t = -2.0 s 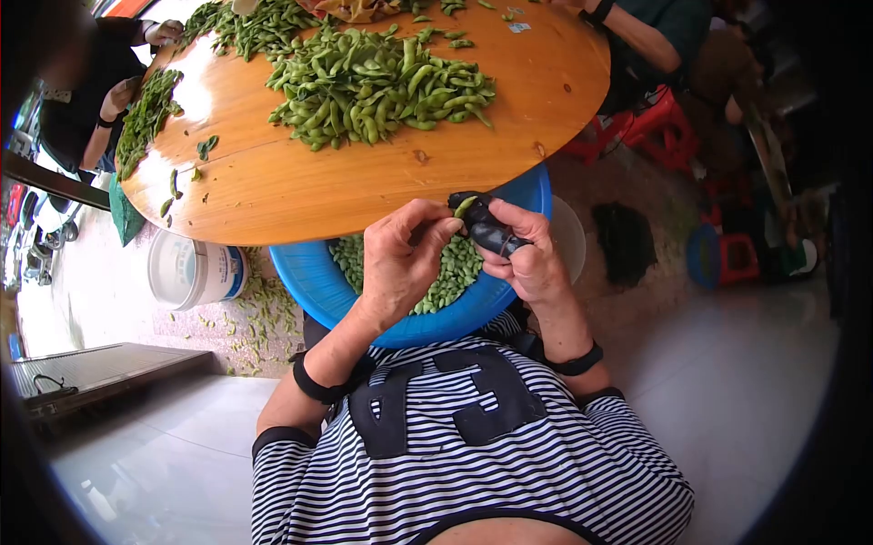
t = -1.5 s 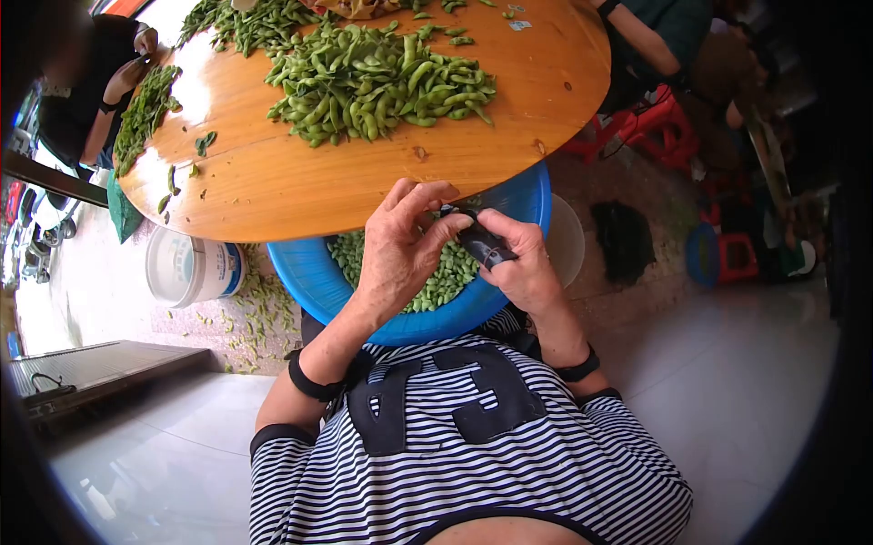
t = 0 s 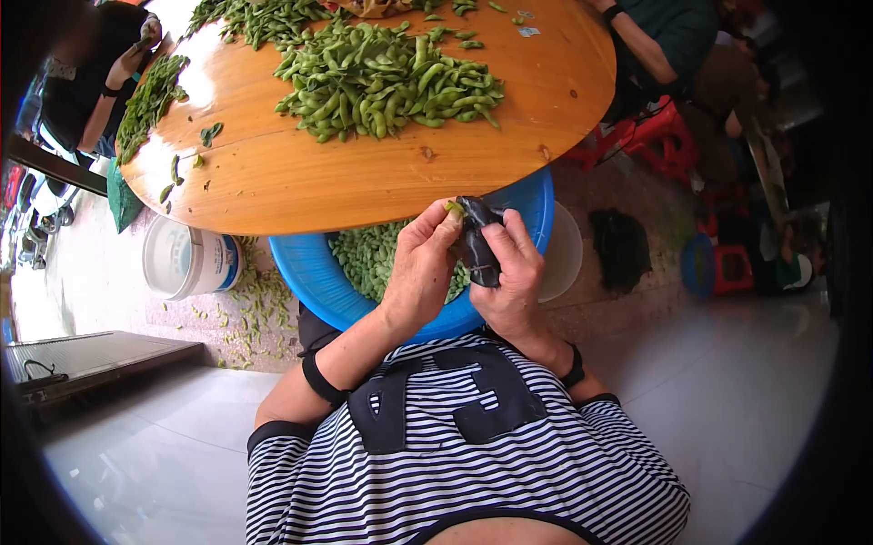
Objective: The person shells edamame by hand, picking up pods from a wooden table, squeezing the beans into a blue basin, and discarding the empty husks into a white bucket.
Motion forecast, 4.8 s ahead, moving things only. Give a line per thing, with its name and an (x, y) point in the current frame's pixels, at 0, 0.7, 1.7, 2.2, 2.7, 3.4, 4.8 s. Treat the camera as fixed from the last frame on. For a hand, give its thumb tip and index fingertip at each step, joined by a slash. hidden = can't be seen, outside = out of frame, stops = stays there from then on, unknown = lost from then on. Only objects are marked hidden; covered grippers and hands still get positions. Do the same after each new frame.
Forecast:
green edamame pod: (454, 210) (495, 217) hidden hidden hidden hidden hidden
green edamame pod: (428, 123) (428, 123) (435, 142) (464, 184) (463, 189) (462, 223) (445, 203)
left hand: (458, 212)/(474, 200) (441, 250)/(461, 234) (436, 152)/(424, 143) (452, 198)/(450, 193) (444, 202)/(443, 199) (476, 234)/(462, 207) (438, 207)/(444, 176)
right hand: (480, 249)/(477, 228) (520, 257)/(514, 233) (509, 224)/(485, 189) (494, 227)/(468, 200) (515, 228)/(476, 204) (494, 266)/(471, 238) (476, 247)/(469, 212)

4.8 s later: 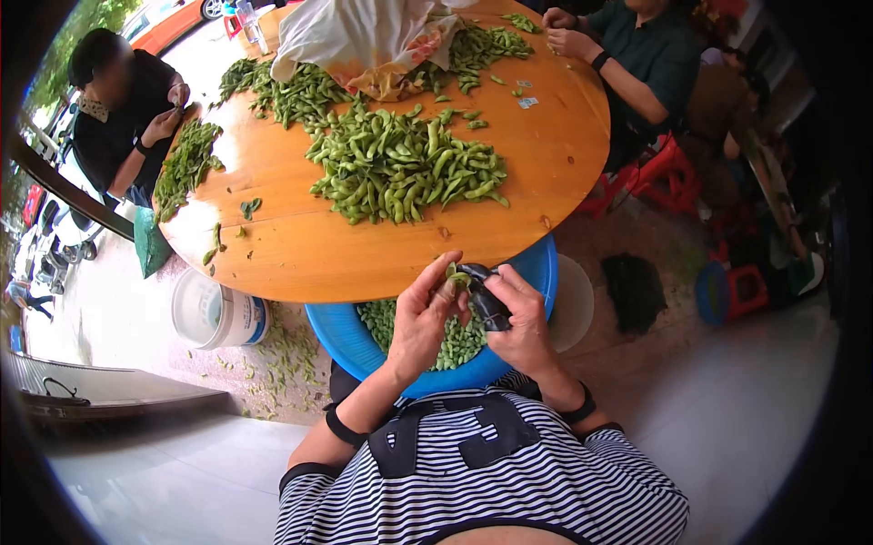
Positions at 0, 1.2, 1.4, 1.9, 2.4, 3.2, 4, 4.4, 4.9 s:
green edamame pod: hidden (480, 187) (455, 191) (456, 224) (459, 235) (464, 257) (464, 267) (458, 271) (462, 276)
left hand: (453, 282)/(458, 254) (477, 197)/(468, 199) (453, 197)/(447, 200) (448, 237)/(444, 233) (447, 249)/(445, 245) (460, 269)/(463, 255) (456, 274)/(478, 260) (450, 276)/(469, 269) (452, 277)/(459, 292)
right hand: (486, 313)/(478, 285) (507, 227)/(483, 203) (485, 226)/(460, 205) (485, 261)/(464, 249) (489, 267)/(467, 255) (494, 292)/(482, 270) (477, 316)/(481, 279) (478, 307)/(464, 283) (514, 286)/(477, 281)

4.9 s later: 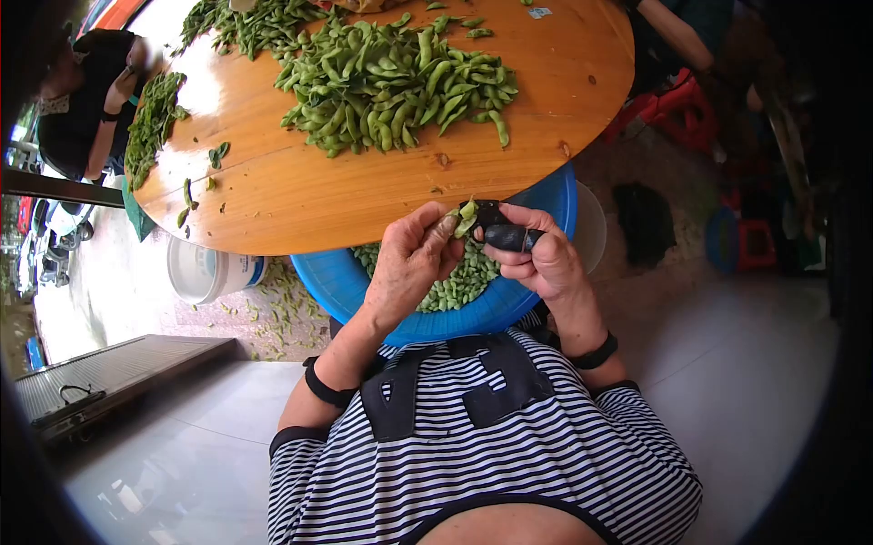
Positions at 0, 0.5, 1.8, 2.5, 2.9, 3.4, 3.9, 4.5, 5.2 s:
green edamame pod: (501, 128) (501, 128) (497, 113) (481, 179) (482, 184) (479, 197) (473, 199) (490, 210) hidden
green edamame pod: hidden hidden hidden (480, 114) (480, 114) (480, 114) (480, 114) (480, 114) (503, 134)
left hand: (453, 219)/(463, 235) (464, 229)/(462, 244) (482, 132)/(505, 112) (469, 192)/(471, 196) (464, 195)/(461, 192) (484, 213)/(475, 210) (469, 200)/(475, 217) (467, 231)/(486, 212) (492, 139)/(495, 129)
right hand: (530, 235)/(484, 224) (487, 235)/(482, 216) (631, 226)/(626, 202) (514, 202)/(490, 195) (512, 202)/(488, 191) (504, 237)/(484, 202) (500, 241)/(487, 209) (520, 246)/(507, 213) (571, 197)/(552, 173)

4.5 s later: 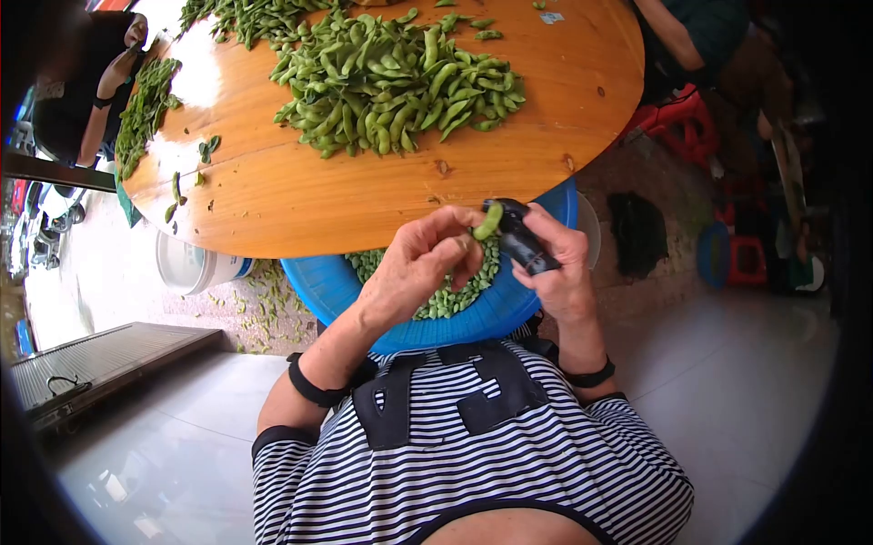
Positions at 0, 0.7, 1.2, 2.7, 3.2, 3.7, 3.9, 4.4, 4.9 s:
green edamame pod: (487, 124) (508, 145) (477, 197) (469, 216) hidden hidden hidden hidden hidden
green edamame pod: hidden hidden (461, 128) (461, 128) (477, 148) (496, 171) (479, 184) (483, 200) (473, 198)
left hand: (465, 246)/(486, 227) (496, 149)/(500, 139) (465, 209)/(463, 200) (459, 222)/(482, 202) (454, 135)/(463, 122) (487, 188)/(481, 178) (474, 198)/(468, 190) (471, 209)/(471, 207) (487, 204)/(476, 202)
right hand: (518, 263)/(506, 229) (573, 214)/(556, 189) (514, 223)/(490, 206) (500, 258)/(493, 223) (642, 246)/(640, 227) (530, 213)/(511, 187) (516, 227)/(492, 201) (520, 230)/(493, 201) (504, 235)/(493, 202)

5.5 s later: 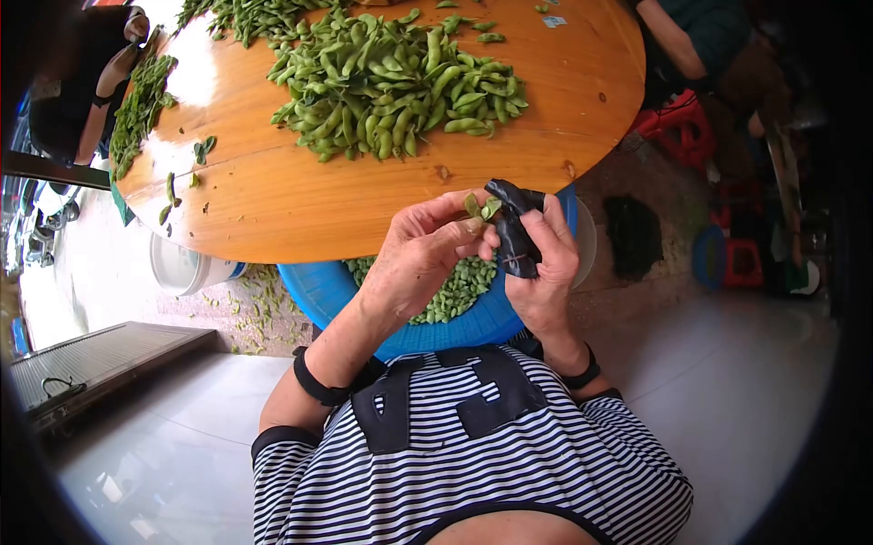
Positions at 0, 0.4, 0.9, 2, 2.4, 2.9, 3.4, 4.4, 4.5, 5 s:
green edamame pod: (462, 125) (462, 125) (462, 125) (475, 216) (468, 215) (468, 214) (471, 221) hidden hidden hidden
green edamame pod: (479, 131) (479, 131) (479, 131) (479, 131) (479, 131) (479, 131) (479, 131) (481, 195) (473, 198) (478, 214)
left hand: (475, 212)/(493, 199) (463, 225)/(483, 193) (461, 175)/(474, 161) (460, 215)/(460, 229) (472, 232)/(461, 226) (460, 211)/(464, 234) (458, 230)/(482, 223) (472, 199)/(470, 212) (464, 200)/(466, 213) (460, 212)/(464, 222)
right hand: (505, 236)/(498, 210) (507, 239)/(498, 205) (644, 247)/(646, 230) (512, 228)/(486, 212) (499, 264)/(479, 227) (495, 256)/(483, 230) (505, 257)/(501, 229) (514, 220)/(488, 218) (506, 221)/(480, 220) (513, 237)/(494, 217)

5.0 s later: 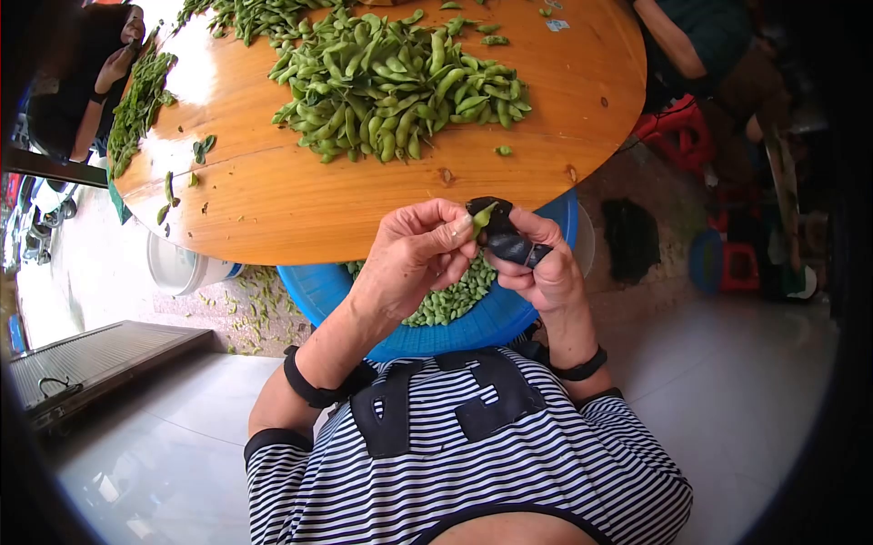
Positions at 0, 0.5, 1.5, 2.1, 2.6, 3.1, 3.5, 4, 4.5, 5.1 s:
small green edamame pod: (503, 150) (503, 150) (503, 150) (503, 150) (528, 177) (472, 210) (471, 218) (471, 216) (466, 231) (470, 233)
left hand: (464, 216)/(468, 226) (480, 229)/(467, 216) (463, 234)/(473, 236) (485, 175)/(493, 164) (519, 182)/(509, 179) (459, 216)/(455, 217) (460, 224)/(458, 223) (459, 222)/(460, 224) (447, 218)/(452, 243) (473, 244)/(460, 223)
right hand: (516, 241)/(497, 221) (503, 263)/(493, 233) (500, 258)/(494, 228) (634, 264)/(631, 242) (550, 224)/(539, 205) (506, 236)/(484, 228) (506, 249)/(480, 224) (505, 254)/(480, 240) (506, 269)/(476, 244) (494, 267)/(486, 235)

